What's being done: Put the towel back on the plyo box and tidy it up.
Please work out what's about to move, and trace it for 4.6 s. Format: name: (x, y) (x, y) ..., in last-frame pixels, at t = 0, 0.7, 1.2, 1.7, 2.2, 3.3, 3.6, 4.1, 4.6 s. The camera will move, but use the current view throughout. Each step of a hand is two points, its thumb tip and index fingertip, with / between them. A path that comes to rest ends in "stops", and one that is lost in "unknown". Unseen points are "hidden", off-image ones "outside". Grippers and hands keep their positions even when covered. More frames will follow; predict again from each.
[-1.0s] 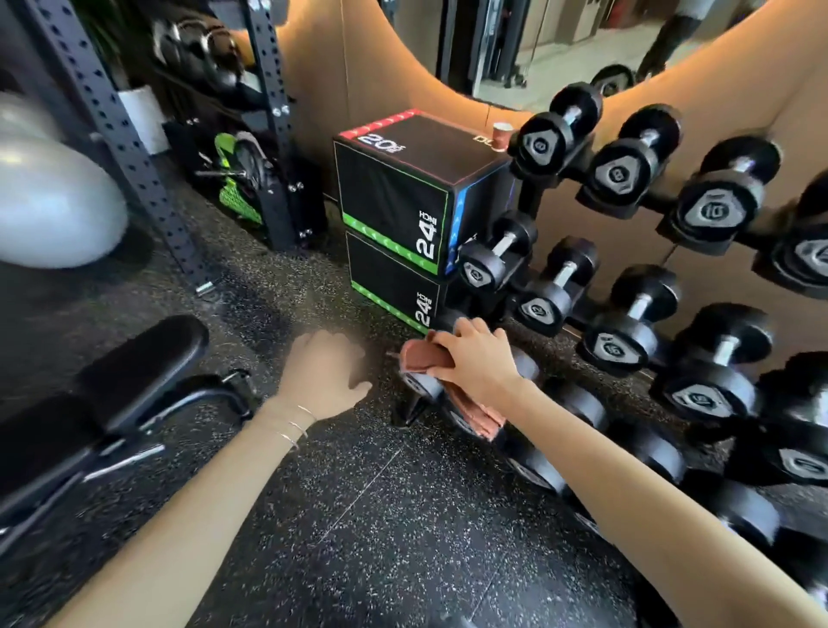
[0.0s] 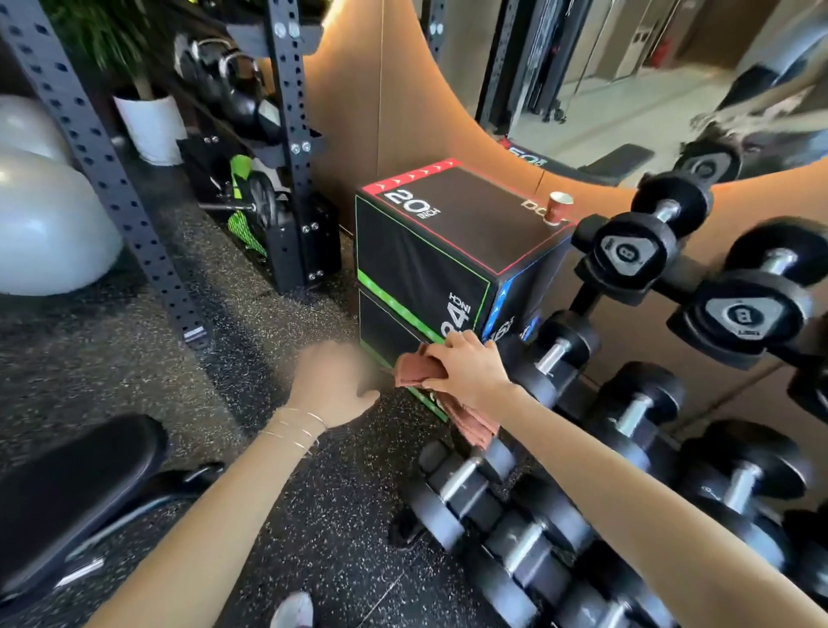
reddish-brown towel: (448, 394) (390, 289) (421, 252) (450, 224) (455, 206) (465, 228) (466, 234) (465, 227) (457, 205)
left hand: (381, 386)/(371, 355) (345, 270)/(350, 253) (387, 230)/(391, 218) (423, 207)/(426, 199) (437, 188)/(443, 183) (456, 205)/(464, 213) (460, 212)/(471, 216) (463, 211)/(466, 213) (452, 191)/(453, 191)
right hand: (422, 379)/(424, 347) (375, 274)/(388, 256) (410, 237)/(420, 226) (440, 211)/(449, 203) (450, 192)/(460, 187) (485, 224)/(488, 224) (486, 226)/(491, 229) (483, 221)/(490, 221) (474, 212)/(473, 209)

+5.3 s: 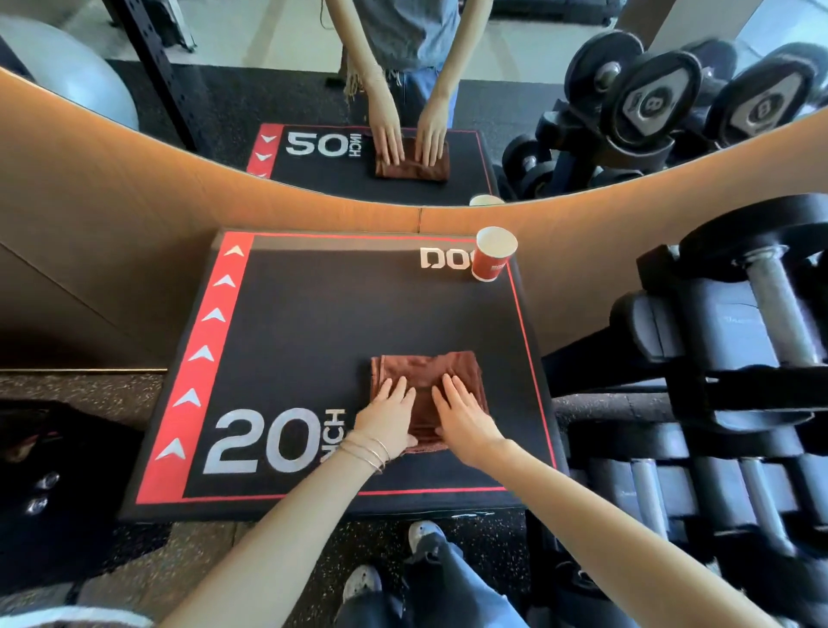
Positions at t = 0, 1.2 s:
reddish-brown towel: (427, 395) (428, 274)
left hand: (416, 434)/(410, 381) (416, 298)/(416, 259)
right hand: (440, 420)/(439, 380) (438, 293)/(433, 259)

